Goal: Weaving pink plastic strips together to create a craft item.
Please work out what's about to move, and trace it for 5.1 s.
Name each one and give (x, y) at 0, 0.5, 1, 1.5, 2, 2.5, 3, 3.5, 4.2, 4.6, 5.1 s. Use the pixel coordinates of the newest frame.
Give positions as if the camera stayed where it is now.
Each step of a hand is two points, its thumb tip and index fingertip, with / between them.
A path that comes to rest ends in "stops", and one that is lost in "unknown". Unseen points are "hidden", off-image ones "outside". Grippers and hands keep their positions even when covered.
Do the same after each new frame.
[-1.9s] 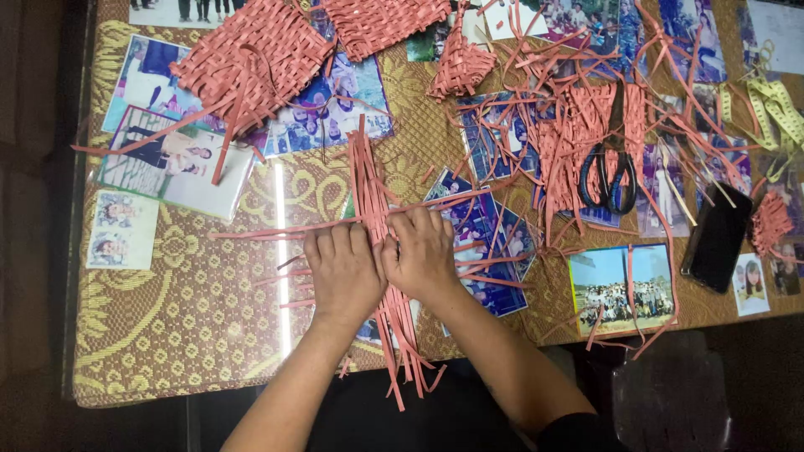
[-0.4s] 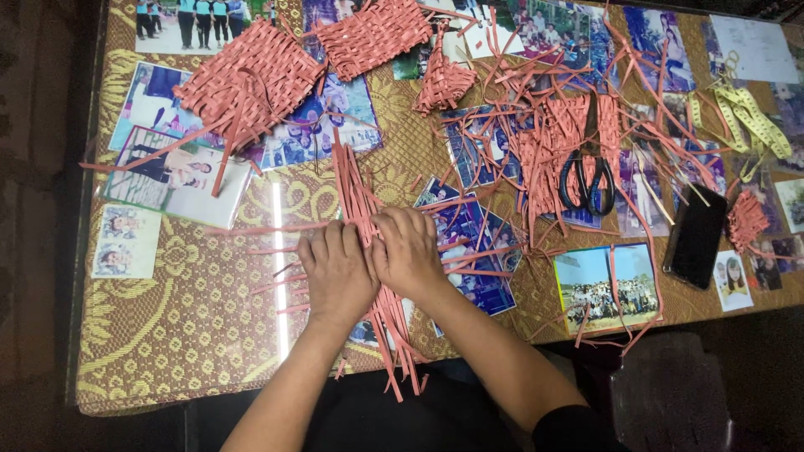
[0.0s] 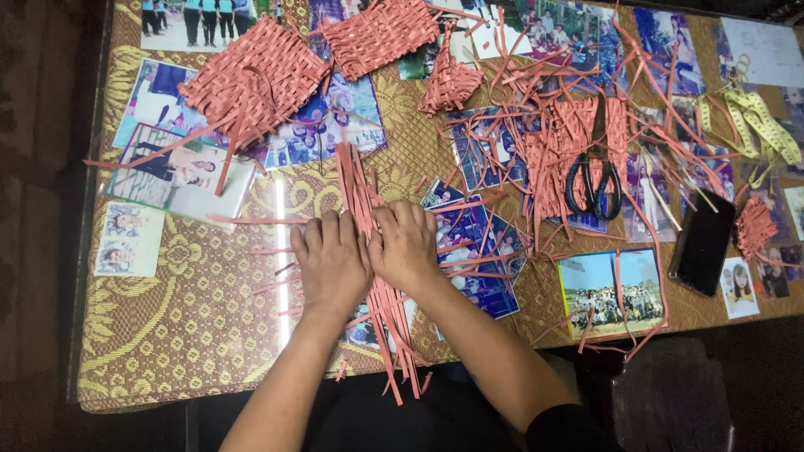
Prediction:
left hand: (362, 238)/(345, 214) (366, 238)/(347, 229) (370, 238)/(352, 241) (356, 249)/(355, 239) (378, 267)/(363, 242) (384, 269)/(371, 244) (377, 285)/(369, 255) (376, 278)/(370, 247) (379, 258)/(367, 226) (376, 246)/(362, 219) (375, 243)/(358, 228)
right hand: (374, 235)/(375, 218) (374, 234)/(376, 221) (374, 233)/(377, 225) (378, 227)/(379, 231) (403, 249)/(398, 243) (405, 256)/(401, 246) (407, 268)/(400, 251) (401, 270)/(402, 249) (402, 253)/(402, 235) (384, 242)/(383, 216) (381, 239)/(383, 221)

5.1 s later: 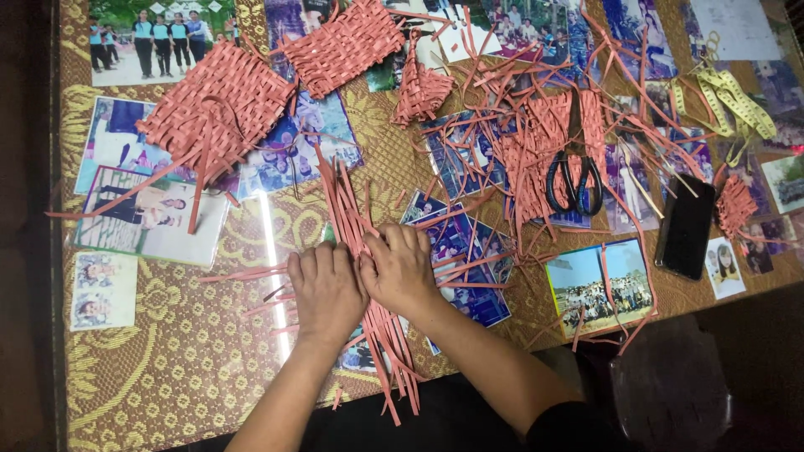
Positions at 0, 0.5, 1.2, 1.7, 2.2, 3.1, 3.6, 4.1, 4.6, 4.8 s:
left hand: (359, 262)/(342, 249) (363, 261)/(346, 248) (375, 280)/(359, 251) (376, 281)/(362, 257) (375, 283)/(355, 255) (374, 283)/(360, 259) stops
right hand: (365, 258)/(366, 240) (370, 257)/(371, 241) (384, 269)/(382, 249) (392, 287)/(391, 274) (374, 256)/(372, 235) (392, 267)/(386, 252) (386, 245)/(381, 241) (389, 265)/(385, 253) (392, 292)/(388, 270) (394, 295)/(387, 269)

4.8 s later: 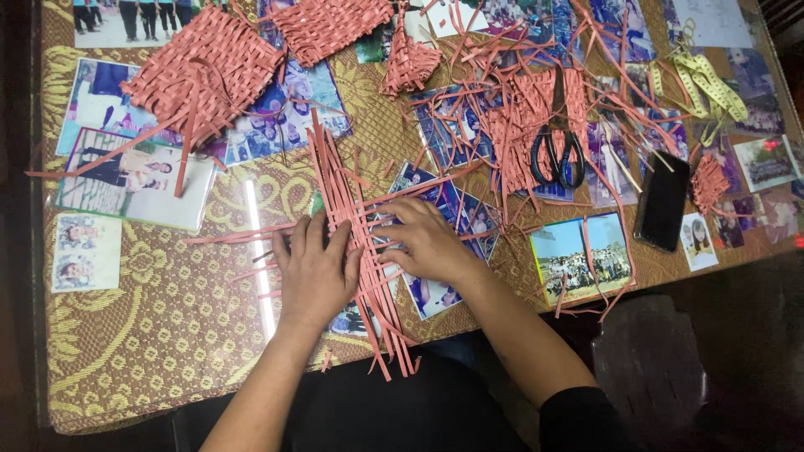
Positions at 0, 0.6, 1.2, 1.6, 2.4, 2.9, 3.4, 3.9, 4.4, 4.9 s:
partly woven pink strip lattice: (358, 242) (360, 243) (359, 245) (353, 245) (349, 252) (345, 259) (341, 252) (347, 249) (347, 247) (359, 251)
single pink plastic strip: hidden hidden hidden hidden hidden hidden hidden (658, 98) outside (422, 260)
left hand: (361, 249)/(347, 226) (364, 248)/(349, 226) (363, 247)/(348, 225) (351, 239)/(332, 209) (355, 237)/(338, 224) (363, 250)/(355, 225) (359, 257)/(350, 226) (364, 251)/(354, 219) (364, 249)/(353, 218) (404, 313)/(381, 249)
right hand: (381, 259)/(374, 234) (387, 280)/(384, 252) (376, 268)/(376, 239) (353, 223)/(353, 203) (360, 222)/(364, 213) (460, 188)/(459, 175) (609, 117)/(598, 99) (665, 96)/(662, 99) outside/(790, 45) (423, 274)/(430, 255)

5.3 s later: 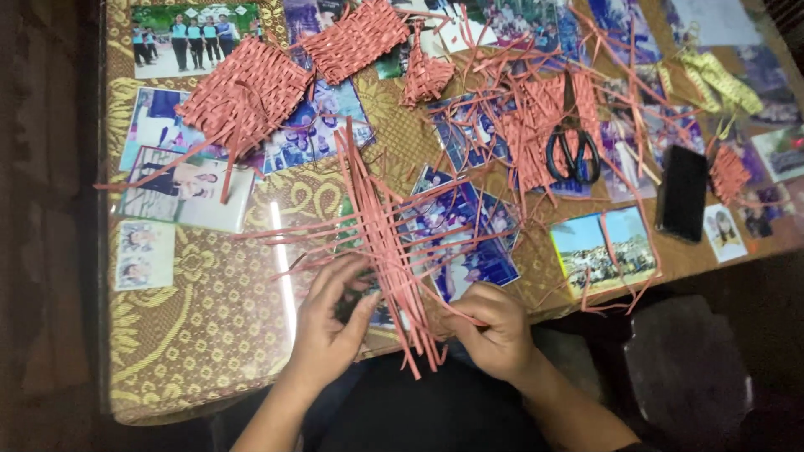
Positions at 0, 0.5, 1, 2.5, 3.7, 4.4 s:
partly woven pink strip lattice: (383, 245) (380, 245) (380, 245) (378, 242) (371, 261) (373, 256)
single pink plastic strip: (450, 308) (404, 349) hidden hidden hidden hidden
left hand: (375, 298)/(367, 261) (355, 339)/(362, 328) (400, 373)/(404, 359) (367, 302)/(381, 278) (331, 283)/(325, 264) (350, 259)/(354, 245)
right hand: (448, 313)/(447, 314) (403, 375)/(399, 336) (496, 325)/(478, 318) (415, 278)/(399, 271) unknown

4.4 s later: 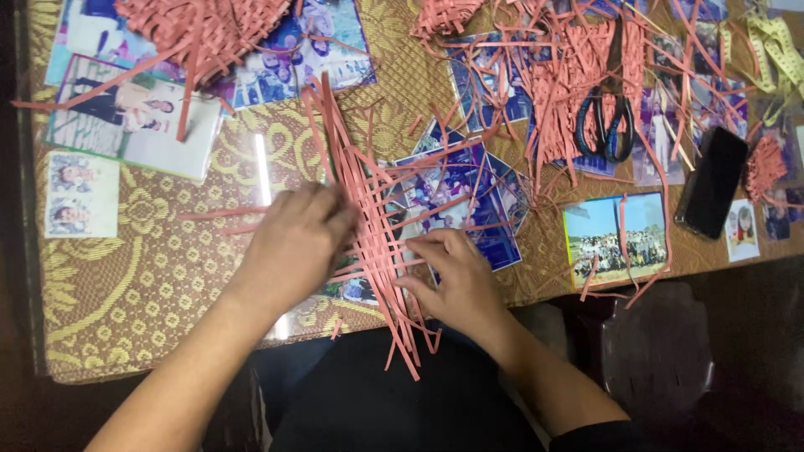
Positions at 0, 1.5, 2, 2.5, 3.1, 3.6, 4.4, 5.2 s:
partly woven pink strip lattice: (372, 229) (340, 247) (344, 239) (344, 237) (350, 238) (357, 226) (372, 218) (407, 226)
left hand: (344, 231)/(351, 213) (329, 298)/(335, 262) (333, 238)/(320, 224) (338, 246)/(325, 228) (339, 245)/(324, 230) (319, 268)/(316, 258) (323, 283)/(317, 266) (389, 315)/(379, 313)
right hand: (396, 282)/(406, 245) (391, 227)/(375, 196) (356, 237)/(356, 220) (358, 231)/(356, 222) (360, 253)/(360, 237) (391, 264)/(377, 235) (363, 293)/(349, 278) (398, 267)/(409, 267)

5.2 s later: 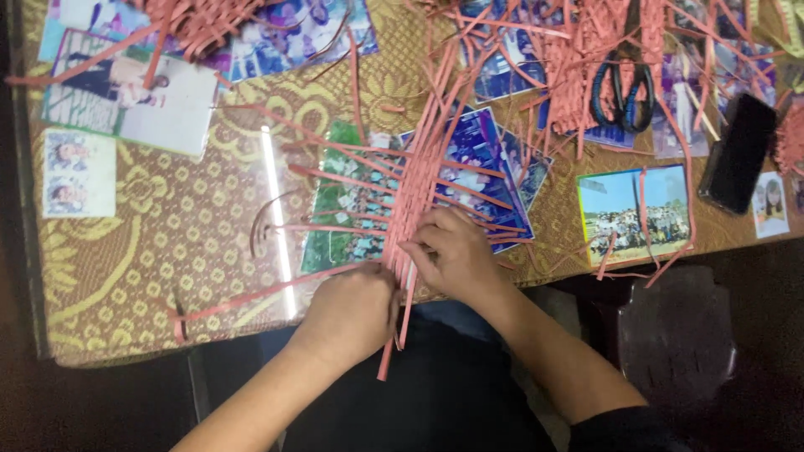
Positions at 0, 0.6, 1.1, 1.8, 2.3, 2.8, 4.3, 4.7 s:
partly woven pink strip lattice: (412, 201) (426, 184) (426, 180) (407, 181) (381, 179) (385, 176) (387, 192) (385, 186)
left hand: (395, 294)/(385, 292) (411, 203)/(405, 181) (412, 203)/(406, 179) (401, 202)/(388, 201) (364, 190)/(358, 159) (379, 179)/(364, 164) (356, 195)/(364, 200) (357, 197)/(361, 198)
right hand: (403, 245)/(415, 245) (420, 210)/(428, 183) (421, 197)/(428, 186) (413, 201)/(414, 192) (388, 186)/(392, 174) (387, 179)/(392, 166) (409, 190)/(398, 183) (404, 190)/(393, 177)

